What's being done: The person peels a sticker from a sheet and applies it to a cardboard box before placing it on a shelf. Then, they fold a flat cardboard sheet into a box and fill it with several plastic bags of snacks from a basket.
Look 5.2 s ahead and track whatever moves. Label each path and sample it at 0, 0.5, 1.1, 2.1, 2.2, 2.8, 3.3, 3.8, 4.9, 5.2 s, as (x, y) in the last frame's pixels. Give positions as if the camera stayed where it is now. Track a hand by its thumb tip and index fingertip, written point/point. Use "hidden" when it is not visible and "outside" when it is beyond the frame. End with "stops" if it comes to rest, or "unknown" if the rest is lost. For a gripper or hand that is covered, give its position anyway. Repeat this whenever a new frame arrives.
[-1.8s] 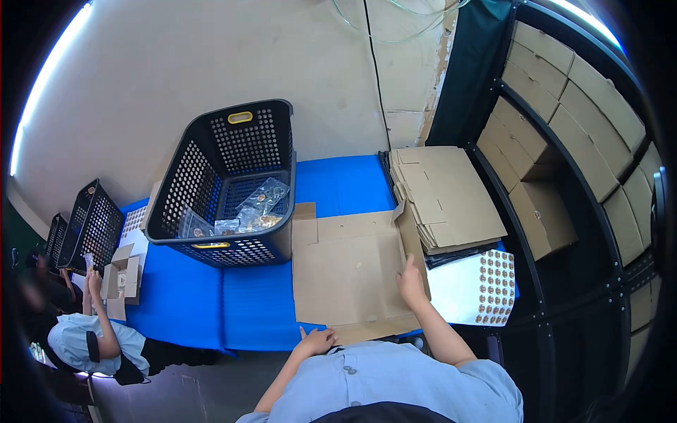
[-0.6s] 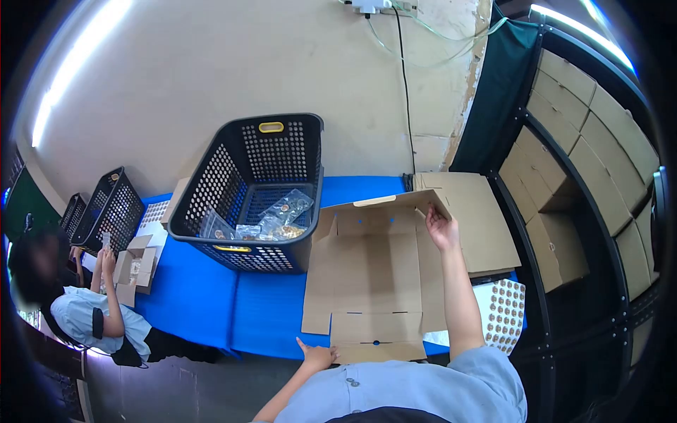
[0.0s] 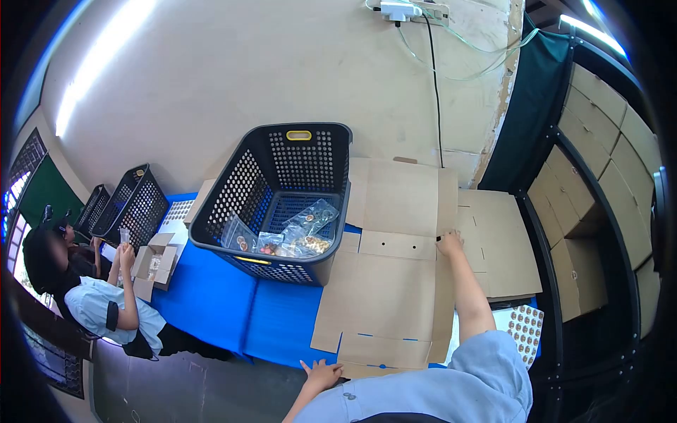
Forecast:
brown cardboard box with lid: (387, 277) (387, 278) (385, 280) (390, 279) (391, 280) (403, 282) stops
left hand: (343, 370)/(340, 365) (336, 349)/(307, 320) (337, 349)/(307, 321) (360, 365)/(328, 334) (355, 365)/(332, 336) (351, 361)/(368, 336) (357, 350)/(364, 337) (358, 355)/(366, 342) (362, 344)/(371, 322) (374, 348)/(379, 340)
right hand: (438, 246)/(446, 229) (444, 272)/(450, 252) (430, 282)/(440, 264) (435, 346)/(446, 324) (436, 356)/(447, 333) (448, 346)/(451, 335) (446, 374)/(440, 354) (461, 348)/(457, 344) (426, 350)/(426, 322) (423, 343)/(417, 337)

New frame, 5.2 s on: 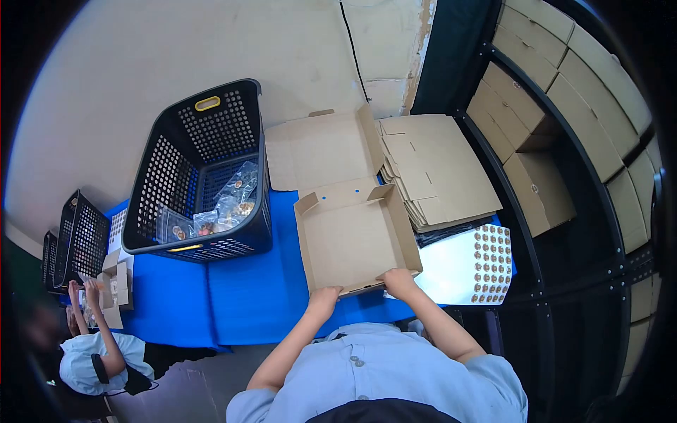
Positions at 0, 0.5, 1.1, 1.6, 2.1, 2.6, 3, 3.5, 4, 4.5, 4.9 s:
brown cardboard box with lid: (347, 224) (345, 231) (338, 229) (330, 231) (324, 227) stops
black plastic basket with yellow handles: (205, 178) (205, 178) (205, 178) (205, 179) (209, 193) (215, 192) (213, 192) (212, 185) (213, 190) (212, 193) (207, 185)
clear bag of cashews: hidden hidden hidden hidden hidden hidden hidden (224, 247) (197, 171) (190, 153) (174, 132)
clear bag of cashews: hidden hidden hidden hidden hidden hidden hidden (253, 248) (219, 190) (238, 211) (238, 211)
left hand: (338, 302)/(340, 292) (332, 304)/(339, 288) (311, 285)/(295, 263) (231, 253)/(234, 251) (254, 303)/(253, 297) (268, 307)/(262, 297) (264, 301)/(260, 290) (268, 304)/(264, 294) (266, 304)/(262, 291) (263, 297)/(257, 284) (240, 261)/(239, 248)
right hand: (388, 284)/(380, 280) (404, 268)/(402, 257) (387, 268)/(397, 244) (369, 232)/(365, 217) (220, 205)/(201, 205) (229, 209)/(227, 183) (225, 240)/(236, 200) (207, 243)/(229, 210) (197, 174)/(210, 138) (193, 155)/(192, 140) (179, 134)/(183, 121)

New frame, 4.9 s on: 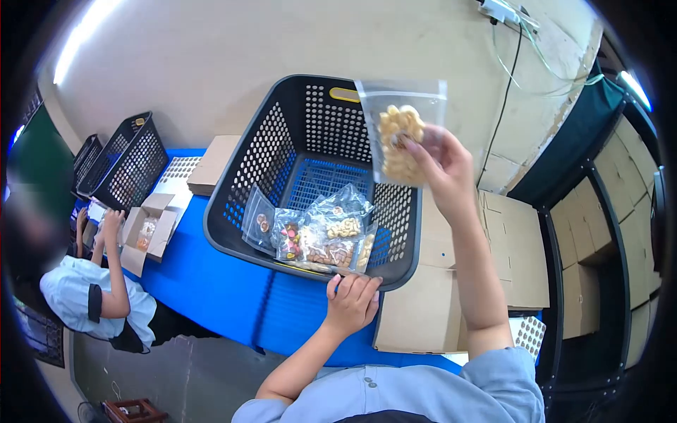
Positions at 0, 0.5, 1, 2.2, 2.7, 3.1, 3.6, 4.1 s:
clear bag of cashews: (401, 135) (485, 237) (433, 298) (414, 321) (396, 338) (389, 351) (407, 329) (420, 313)
left hand: (375, 294)/(378, 280) (382, 273)/(384, 259) (435, 301)/(432, 291) (406, 313)/(411, 307) (406, 348)/(404, 320) (392, 327)/(394, 321) (405, 331)/(402, 306) (391, 328)/(393, 307)
right hand: (413, 144)/(414, 131) (490, 245)/(491, 235) (439, 301)/(437, 294) (424, 326)/(422, 315) (420, 313)/(418, 314) (419, 327)/(407, 329) (411, 319)/(420, 300) (440, 309)/(430, 303)

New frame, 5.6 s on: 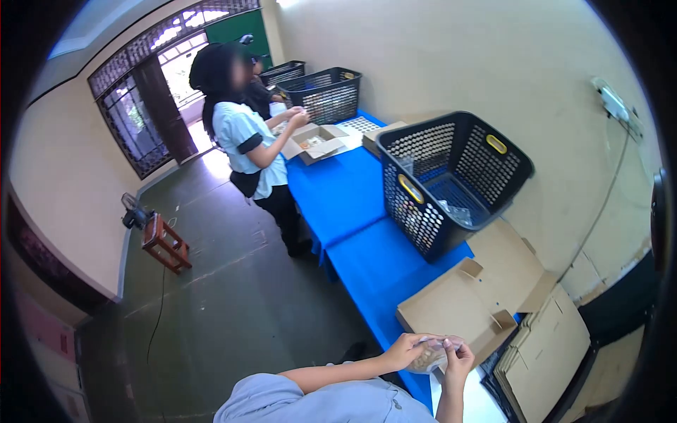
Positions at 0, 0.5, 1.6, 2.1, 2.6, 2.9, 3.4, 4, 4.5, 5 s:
clear bag of cashews: (429, 355) (464, 343) (422, 253) (445, 251) (475, 291) (430, 308) stops
clear bag of colorful candies: (418, 197) (418, 197) (418, 197) (418, 197) (418, 197) (418, 197) (418, 197) (418, 197) (402, 201) (425, 129)
left hand: (434, 344)/(441, 340) (445, 349)/(457, 331) (415, 272)/(422, 273) (435, 269)/(439, 275) (450, 262)/(457, 249) (449, 197)/(454, 190) (426, 225)/(421, 227) (394, 253)/(396, 254) (392, 259)/(395, 258) (401, 250)/(403, 248)
right hand: (447, 342)/(446, 340) (468, 352)/(464, 346) (420, 274)/(423, 271) (440, 273)/(446, 270) (478, 306)/(471, 304) (434, 314)/(430, 316) (486, 290)/(493, 286) (395, 183)/(398, 182) (407, 199)/(415, 191) (435, 135)/(434, 132)

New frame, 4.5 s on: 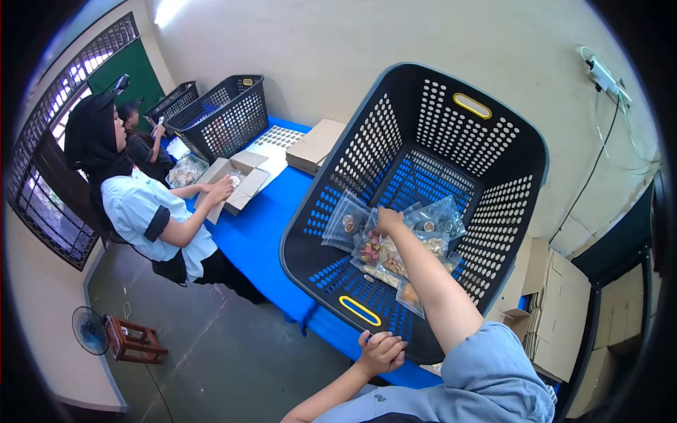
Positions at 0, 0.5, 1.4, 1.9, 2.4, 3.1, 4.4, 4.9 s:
black plastic basket with yellow handles: (419, 209) (416, 206) (432, 192) (428, 202) stops
clear bag of colorful candies: (370, 241) (396, 165) (521, 348) (501, 358) (498, 363) (496, 365) (494, 377) (490, 377)
left hand: (402, 350)/(404, 344) (411, 341)/(411, 334) (473, 318)/(472, 300) (497, 359)/(494, 349) (495, 357)/(493, 348) (491, 376)/(495, 355) (495, 380)/(495, 356) (487, 361)/(492, 349)
right hand: (374, 234)/(379, 217) (408, 163)/(405, 157) (544, 350)/(552, 340) (511, 360)/(512, 347) (500, 363)/(496, 353) (494, 369)/(496, 356) (505, 365)/(500, 363) (509, 368)/(496, 367)

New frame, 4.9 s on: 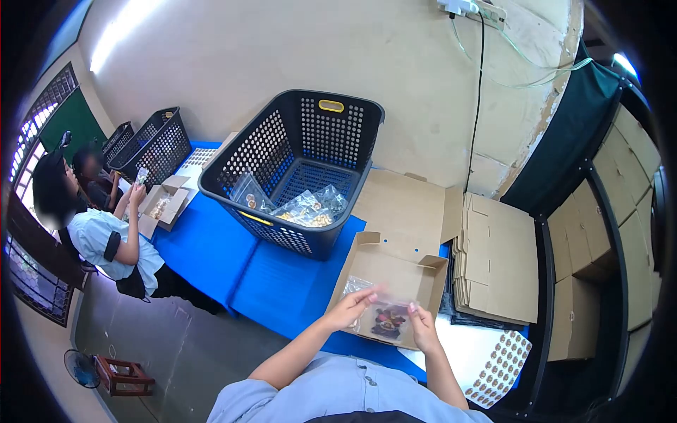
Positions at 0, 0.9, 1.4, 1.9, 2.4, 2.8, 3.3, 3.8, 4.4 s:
clear bag of colorful candies: (388, 318) (391, 322) (386, 305) (396, 305) (376, 321) (396, 304) (384, 308) stops
left hand: (377, 300)/(383, 288) (383, 299)/(392, 296) (385, 307)/(387, 302) (385, 308)/(385, 285) (381, 303)/(386, 303) (368, 291)/(373, 277) (381, 300)/(389, 295) (386, 304)/(386, 297) (375, 298)/(380, 299)
right hand: (411, 306)/(398, 308) (409, 297)/(404, 295) (399, 296)/(405, 283) (420, 289)/(410, 289) (391, 302)/(390, 298) (412, 297)/(406, 292) (397, 296)/(392, 296) (393, 301)/(395, 291) (389, 308)/(391, 294)

